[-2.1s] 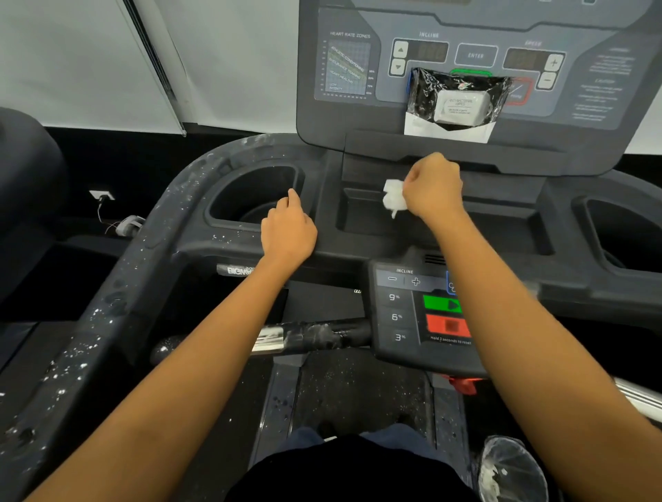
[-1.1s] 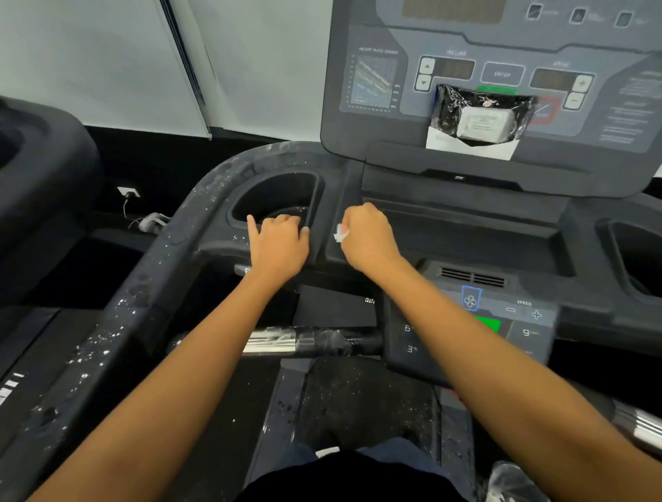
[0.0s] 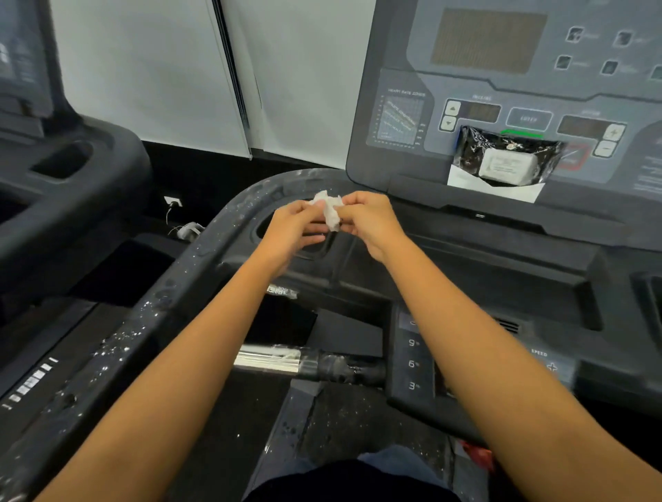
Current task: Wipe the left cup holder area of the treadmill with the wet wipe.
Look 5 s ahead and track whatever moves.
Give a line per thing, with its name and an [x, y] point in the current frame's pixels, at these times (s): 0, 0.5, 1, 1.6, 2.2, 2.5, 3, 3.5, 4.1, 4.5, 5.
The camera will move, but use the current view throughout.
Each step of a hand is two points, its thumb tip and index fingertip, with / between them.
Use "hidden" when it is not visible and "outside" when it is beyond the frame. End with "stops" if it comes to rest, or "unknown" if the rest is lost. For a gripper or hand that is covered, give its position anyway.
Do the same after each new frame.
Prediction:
white wet wipe: [329, 208] [348, 198] [334, 190] [315, 195] [313, 189] [288, 195] [293, 192] [288, 192] [283, 190] [233, 218] [217, 248]
left hand: [321, 203]/[329, 213] [325, 181]/[325, 185] [319, 177]/[321, 183] [324, 168]/[328, 174] [335, 185]/[326, 164] [305, 187]/[304, 163] [309, 187]/[305, 163] [307, 186]/[306, 164] [304, 184]/[297, 165] [251, 213]/[239, 191] [241, 241]/[228, 226]
right hand: [334, 217]/[335, 209] [348, 193]/[345, 189] [345, 160]/[339, 164] [333, 187]/[336, 184] [338, 204]/[341, 198] [340, 206]/[343, 200] [323, 217]/[333, 192] [319, 225]/[339, 189] [323, 222]/[340, 191] [325, 225]/[340, 193] [303, 238]/[318, 209]

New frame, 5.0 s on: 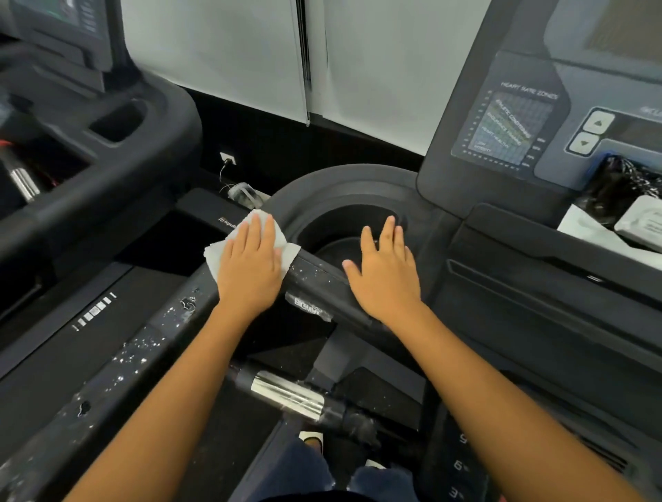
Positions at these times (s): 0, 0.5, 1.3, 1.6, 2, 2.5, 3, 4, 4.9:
white wet wipe: [251, 252] [286, 267] [350, 304] [311, 279] [347, 240] [343, 243] [360, 265] hidden hidden
left hand: [278, 248]/[266, 224] [311, 270]/[301, 242] [358, 313]/[357, 275] [354, 266]/[349, 265] [376, 210]/[351, 197] [361, 250]/[357, 237] [353, 262]/[374, 245] [353, 275]/[345, 291] [349, 268]/[341, 270]
right hand: [348, 257]/[371, 221] [386, 261]/[406, 230] stops

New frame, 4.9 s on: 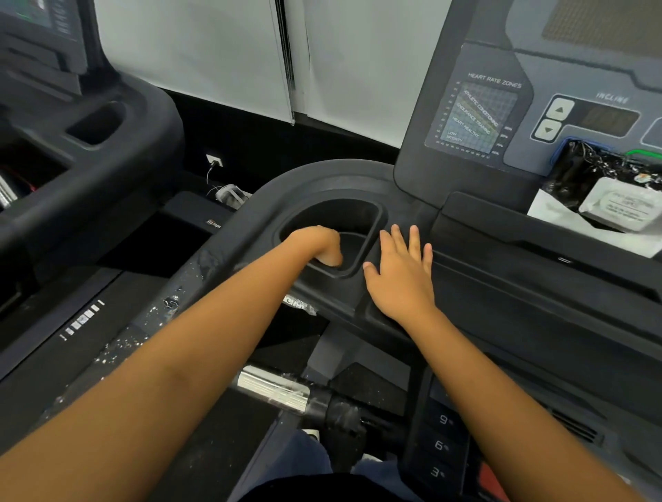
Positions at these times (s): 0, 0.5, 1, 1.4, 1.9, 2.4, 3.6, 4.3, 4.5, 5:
white wet wipe: hidden [287, 187] [254, 235] [236, 192] [245, 226] [245, 222] [210, 247] [233, 224] [226, 236] [269, 259]
left hand: [333, 261]/[326, 264] [284, 194]/[285, 213] [266, 248]/[245, 216] [211, 158]/[201, 141] [271, 232]/[260, 211] [254, 234]/[232, 207] [201, 256]/[192, 256] [223, 229]/[218, 214] [241, 239]/[241, 236] [291, 269]/[281, 248]
right hand: [368, 258]/[386, 224] [367, 260]/[386, 225] [363, 259]/[385, 225] [317, 256]/[334, 214] [302, 266]/[318, 226] [287, 267]/[305, 239] [311, 257]/[306, 256] [306, 253]/[308, 256] [322, 243]/[305, 243] [362, 236]/[345, 231]

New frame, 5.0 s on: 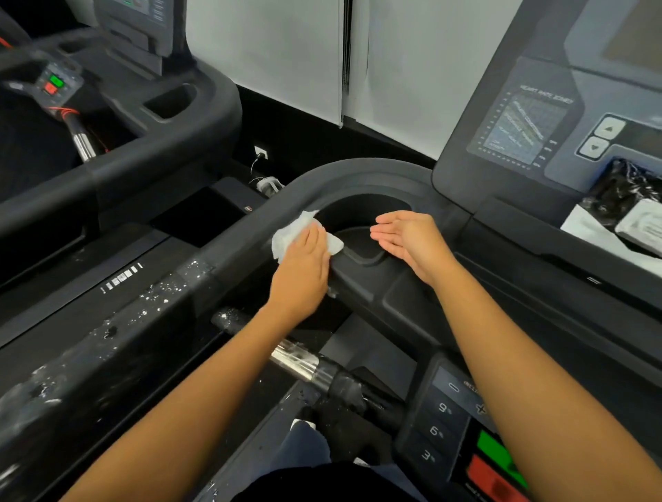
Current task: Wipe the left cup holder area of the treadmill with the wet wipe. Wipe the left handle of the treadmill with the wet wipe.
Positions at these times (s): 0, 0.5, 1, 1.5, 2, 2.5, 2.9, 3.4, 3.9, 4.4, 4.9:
white wet wipe: [301, 237] [308, 245] [303, 251] [207, 256] [187, 274] [225, 327] [241, 300] [242, 304] [241, 305] [245, 314] [231, 318]
left hand: [320, 248]/[313, 229] [324, 256]/[316, 236] [272, 227]/[297, 227] [247, 241]/[236, 216] [223, 269]/[222, 238] [235, 353]/[255, 322] [271, 310]/[267, 316] [266, 306]/[265, 315] [275, 307]/[270, 323] [271, 315]/[271, 334] [258, 332]/[277, 323]
right hand: [391, 230]/[376, 222] [394, 234]/[376, 227] [387, 233]/[366, 227] [353, 229]/[332, 224] [336, 232]/[320, 226] [342, 241]/[327, 235] [344, 241]/[340, 247] [340, 242]/[339, 254] [337, 242]/[340, 249] [334, 246]/[340, 246] [343, 269]/[357, 246]

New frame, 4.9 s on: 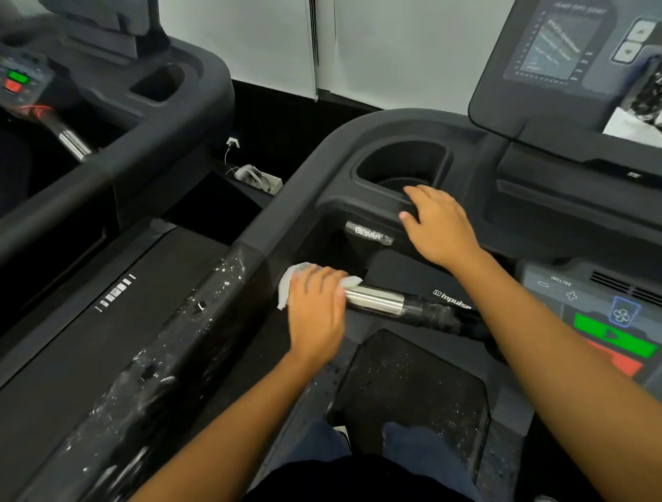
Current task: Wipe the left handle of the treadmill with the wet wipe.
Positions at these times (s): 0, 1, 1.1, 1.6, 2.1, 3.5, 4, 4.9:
white wet wipe: [305, 278] [302, 283] [298, 284] [367, 290] [311, 293] [382, 304] [420, 315] [398, 312]
left hand: [340, 283]/[346, 277] [339, 277]/[335, 290] [347, 269]/[335, 289] [442, 295]/[426, 312] [358, 293]/[364, 276] [434, 296]/[415, 296] [458, 324]/[448, 295] [450, 328]/[444, 299]
right hand: [404, 211]/[410, 189] [487, 265]/[495, 241] [488, 265]/[494, 243] [492, 257]/[495, 241] [499, 254]/[494, 250] [517, 257]/[504, 270] [514, 256]/[501, 272] [510, 256]/[500, 274]

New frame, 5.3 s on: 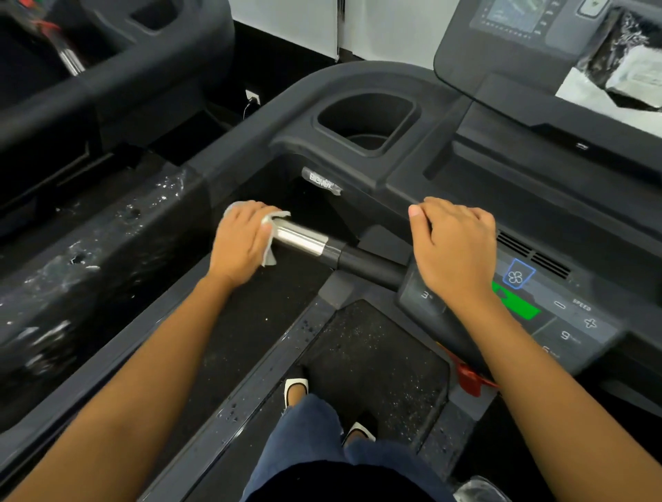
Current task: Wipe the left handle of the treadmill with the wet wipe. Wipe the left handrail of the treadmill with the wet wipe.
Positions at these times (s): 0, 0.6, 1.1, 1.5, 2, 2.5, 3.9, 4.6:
white wet wipe: [261, 228] [315, 236] [290, 222] [108, 97] [169, 189] [148, 209] [45, 287] [41, 298]
left hand: [268, 219]/[282, 211] [318, 215]/[308, 240] [294, 194]/[295, 217] [52, 75]/[115, 89] [218, 172]/[203, 146] [190, 175]/[172, 165] [70, 243]/[88, 256] [94, 254]/[82, 244]
right hand: [423, 206]/[421, 230] [388, 205]/[390, 203] [327, 196]/[328, 186] [268, 142]/[264, 136] [196, 100]/[198, 125] [198, 141]/[205, 164] [165, 179]/[166, 180] [134, 208]/[130, 201]

